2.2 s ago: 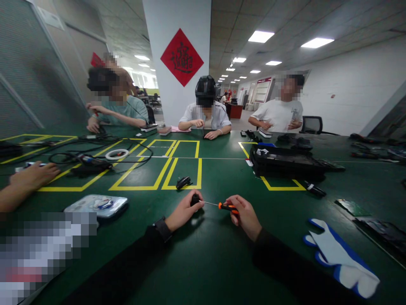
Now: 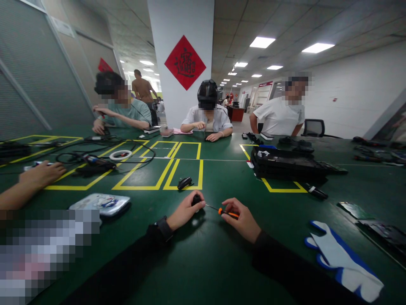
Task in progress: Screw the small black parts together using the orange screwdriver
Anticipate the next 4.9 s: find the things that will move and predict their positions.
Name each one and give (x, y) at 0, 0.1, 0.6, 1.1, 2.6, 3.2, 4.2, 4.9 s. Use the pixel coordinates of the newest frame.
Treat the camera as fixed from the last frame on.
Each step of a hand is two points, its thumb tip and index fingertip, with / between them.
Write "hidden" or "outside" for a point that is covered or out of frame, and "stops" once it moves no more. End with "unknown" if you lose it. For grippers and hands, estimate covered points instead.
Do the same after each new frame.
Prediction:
left hand: (205, 202)/(204, 201) (205, 202)/(204, 201) (203, 197)/(203, 200) (198, 192)/(203, 198) stops

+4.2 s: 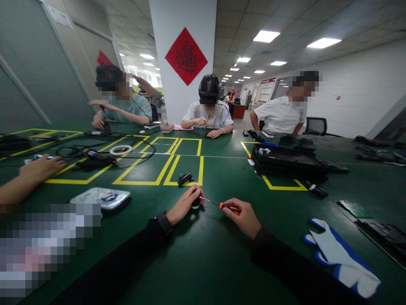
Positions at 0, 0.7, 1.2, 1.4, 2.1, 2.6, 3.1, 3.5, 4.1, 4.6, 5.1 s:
small black plastic part: (196, 202) (196, 203) (189, 192) (191, 194) (192, 195) (202, 221) (207, 220) (273, 196) (310, 189) stops
left hand: (201, 189)/(204, 195) (200, 189)/(204, 195) (195, 186)/(196, 189) (201, 196)/(199, 191) (202, 200)/(201, 191) (200, 193)/(214, 194) (203, 199)/(213, 202) (205, 204)/(203, 200) (205, 201)/(204, 203) (214, 208)/(216, 203) (216, 212)/(215, 203)
right hand: (226, 209)/(223, 207) (225, 210)/(224, 206) (226, 210)/(224, 206) (226, 211)/(225, 207) (228, 208)/(228, 206) (210, 227)/(206, 205) (214, 227)/(207, 215) (274, 199)/(273, 192) (308, 193)/(315, 190) (276, 189)/(276, 184) (229, 204)/(227, 206)

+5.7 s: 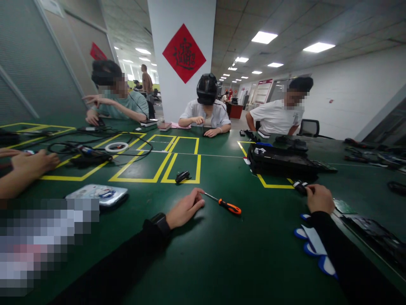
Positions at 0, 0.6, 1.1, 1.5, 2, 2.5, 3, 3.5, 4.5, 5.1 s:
orange and black screwdriver: (222, 202) (222, 202) (222, 202) (222, 202) (222, 202) (217, 196) (216, 201) (216, 203) stops
small black plastic part: (183, 176) (183, 176) (183, 176) (183, 176) (183, 176) (189, 180) (198, 192) (198, 199) (196, 207) (193, 206)
left hand: (205, 200)/(206, 195) (206, 203)/(208, 197) (207, 203)/(208, 197) (206, 204)/(208, 198) (192, 180)/(184, 169) (193, 185)/(192, 178) (201, 197)/(204, 187) (199, 203)/(204, 193) (201, 199)/(202, 202) (200, 189)/(201, 201)
right hand: (309, 189)/(310, 189) (308, 189)/(309, 189) (312, 190)/(312, 189) (315, 189)/(314, 187) (254, 194)/(251, 191) (220, 201)/(215, 194) (219, 205)/(215, 199) (221, 207)/(214, 201) (220, 207)/(217, 202) (221, 208)/(219, 204)

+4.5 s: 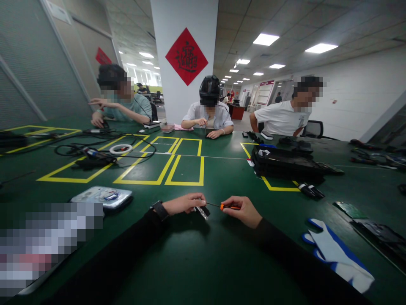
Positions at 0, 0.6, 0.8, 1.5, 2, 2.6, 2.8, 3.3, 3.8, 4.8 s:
small black plastic part: (202, 211) (199, 210) (197, 209) (198, 205) (196, 204) (196, 202) (197, 202) (196, 201) (197, 201) (197, 195)
left hand: (206, 202)/(206, 206) (204, 192)/(205, 204) (202, 194)/(203, 202) (203, 189)/(207, 194) (200, 188)/(203, 196) (199, 188)/(205, 197) (200, 188)/(205, 197) (199, 188)/(204, 196) (199, 188)/(204, 196) (205, 196)/(204, 195)
right hand: (225, 211)/(222, 206) (226, 212)/(224, 207) (226, 212)/(224, 208) (225, 209)/(222, 204) (223, 210)/(220, 205) (225, 209)/(220, 206) (225, 210)/(221, 204) (226, 211)/(221, 204) (228, 208)/(227, 205) (219, 217)/(217, 213)

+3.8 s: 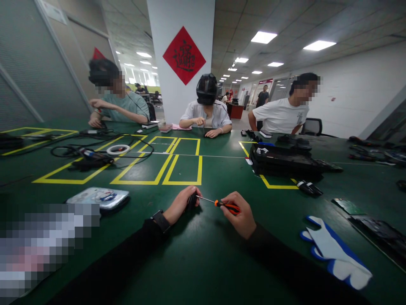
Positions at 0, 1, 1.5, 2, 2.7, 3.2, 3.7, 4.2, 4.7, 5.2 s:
left hand: (195, 187)/(201, 195) (201, 195)/(200, 194) (201, 195)/(200, 194) (201, 195)/(200, 194) (202, 194)/(201, 195) (195, 187)/(200, 193) (195, 187)/(200, 193) (200, 192)/(200, 193) stops
right hand: (225, 207)/(223, 203) (215, 216)/(213, 212) unknown

